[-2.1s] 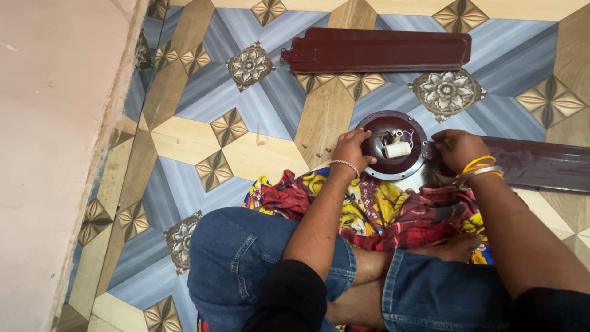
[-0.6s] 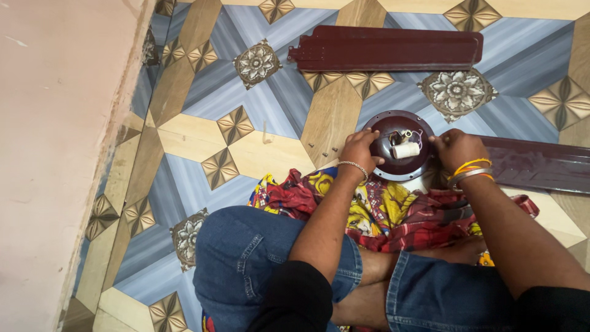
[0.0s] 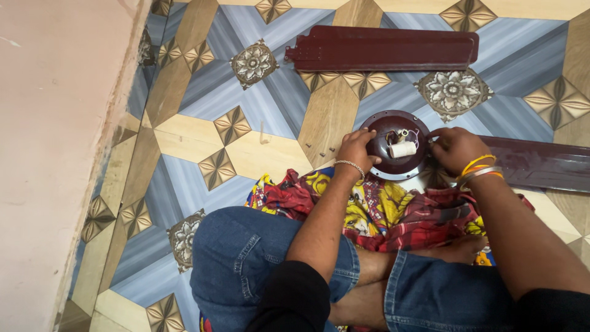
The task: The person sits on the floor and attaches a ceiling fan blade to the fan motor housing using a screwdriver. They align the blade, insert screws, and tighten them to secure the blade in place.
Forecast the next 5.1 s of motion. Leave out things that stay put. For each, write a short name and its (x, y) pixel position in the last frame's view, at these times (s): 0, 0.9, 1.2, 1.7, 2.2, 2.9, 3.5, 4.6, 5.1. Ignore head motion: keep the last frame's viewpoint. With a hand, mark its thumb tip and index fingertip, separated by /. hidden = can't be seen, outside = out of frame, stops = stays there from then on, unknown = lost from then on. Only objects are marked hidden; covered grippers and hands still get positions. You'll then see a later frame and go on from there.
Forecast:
yellow-handled screwdriver: hidden hidden hidden hidden hidden hidden (463, 117) (455, 124) (448, 126)
right hand: (433, 146)/(434, 136) (430, 145)/(435, 140) (429, 147)/(436, 136) (431, 145)/(437, 137) (430, 143)/(438, 140) (431, 144)/(437, 140) (462, 115)/(468, 104) (430, 126)/(459, 119) (440, 122)/(442, 122)

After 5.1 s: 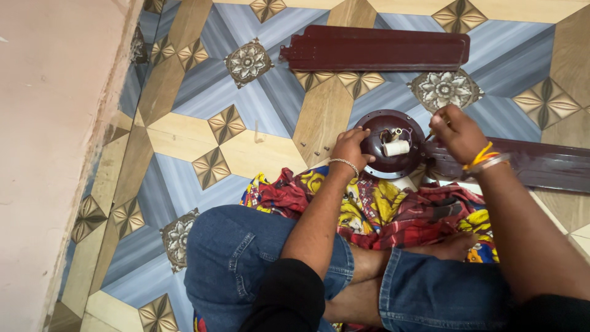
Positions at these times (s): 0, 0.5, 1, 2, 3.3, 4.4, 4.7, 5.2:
right hand: (433, 122)/(435, 122) (435, 131)/(440, 121) (429, 128)/(449, 120) (433, 126)/(444, 107) (431, 126)/(449, 121) (429, 130)/(442, 123) (435, 129)/(434, 120) (426, 131)/(453, 128)

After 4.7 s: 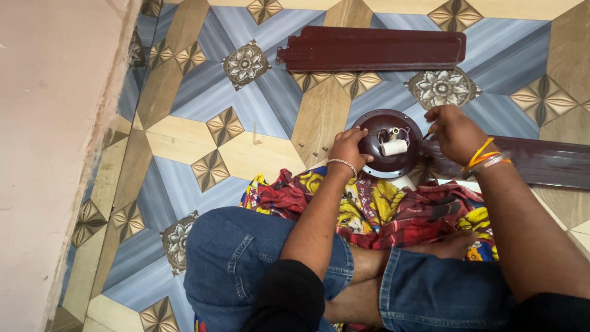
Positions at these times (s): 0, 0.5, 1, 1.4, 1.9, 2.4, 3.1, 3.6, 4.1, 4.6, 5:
right hand: (433, 127)/(431, 118) (423, 129)/(450, 125) (440, 132)/(430, 118) (423, 132)/(451, 128) (424, 124)/(434, 115) (429, 127)/(442, 123) (432, 122)/(450, 109) (429, 125)/(447, 123) (426, 121)/(449, 132) (431, 122)/(431, 123) (430, 126)/(439, 118)

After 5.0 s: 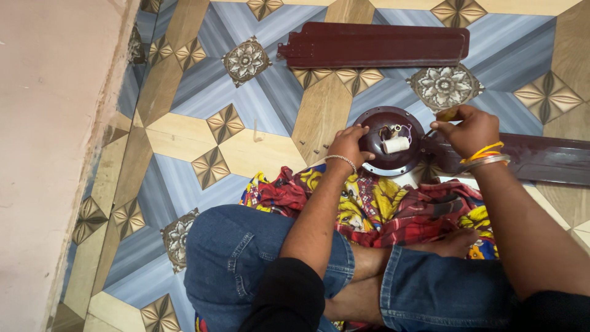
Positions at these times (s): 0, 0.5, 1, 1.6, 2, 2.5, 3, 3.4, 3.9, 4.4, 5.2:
round maroon fan motor housing: (389, 141) (389, 141) (389, 141) (389, 141) (395, 139) (399, 140) (401, 140) (409, 138) (417, 134) (421, 131) (425, 125)
maroon fan blade: (525, 158) (525, 158) (525, 158) (525, 158) (535, 162) (543, 165) (549, 171) (554, 166) (557, 160) (542, 148) (499, 204)
yellow-handled screwdriver: (443, 118) (444, 119) (439, 123) (432, 135) (437, 132) (441, 127) (426, 140) (417, 162) (409, 167) (407, 168) (392, 168)
left hand: (372, 159)/(366, 127) (372, 159)/(366, 126) (372, 160)/(366, 127) (372, 158)/(368, 126) (379, 156)/(375, 124) (383, 156)/(378, 124) (383, 155)/(381, 123) (390, 156)/(387, 123) (397, 150)/(392, 117) (330, 84)/(334, 59) (332, 82)/(327, 63)
right hand: (433, 123)/(442, 115) (428, 123)/(450, 119) (432, 126)/(443, 127) (424, 142)/(437, 140) (429, 138)/(442, 137) (432, 133)/(445, 131) (417, 146)/(428, 141) (411, 168)/(419, 164) (405, 169)/(411, 163) (405, 170)/(413, 163) (391, 173)/(396, 167)

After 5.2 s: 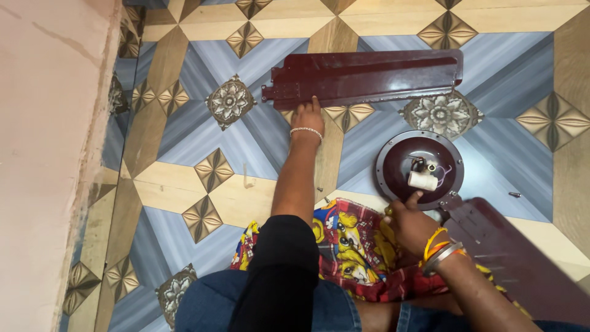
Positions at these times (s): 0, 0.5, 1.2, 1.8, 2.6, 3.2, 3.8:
maroon fan blade: (512, 263) (505, 269) (494, 265) stops
maroon fan blade: (364, 81) (365, 82) (365, 84) (365, 106) (362, 111) (379, 145) (330, 144)
yellow-handled screwdriver: (389, 212) (387, 218) (491, 186) (508, 173) (348, 210) (386, 218) (398, 198)
left hand: (319, 117)/(312, 97) (304, 109)/(300, 86) (305, 115)/(299, 80) (307, 153)/(295, 122) (306, 160)/(272, 128) (317, 160)/(313, 160) (355, 228)/(332, 209)
right hand: (388, 219)/(394, 209) (386, 224)/(391, 212) (485, 199)/(494, 191) (499, 174)/(507, 179) (344, 216)/(347, 203) (367, 224)/(378, 216) (379, 223)/(369, 177)

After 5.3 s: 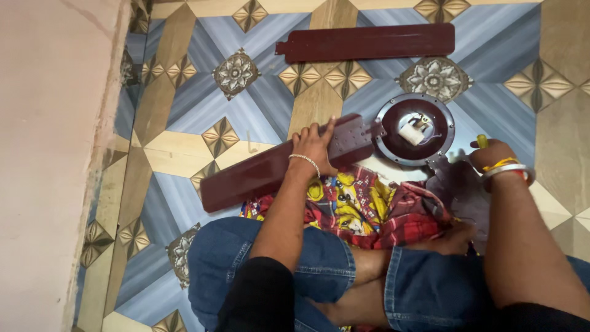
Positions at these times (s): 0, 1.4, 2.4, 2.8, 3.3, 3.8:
maroon fan blade: (284, 164) (297, 165) (284, 162) (289, 164) (301, 184) (299, 177)
yellow-handled screwdriver: (482, 143) (435, 169) (490, 163) (487, 151) stops
left hand: (336, 178)/(333, 116) (340, 177)/(340, 120) (334, 177)/(336, 119) (333, 169)/(336, 123) (317, 156)/(322, 155) (326, 151)/(327, 141)
right hand: (474, 156)/(471, 146) (432, 181)/(432, 172) (492, 177)/(497, 174) (485, 166)/(483, 160) (488, 168)/(484, 161) (482, 170)/(479, 162)

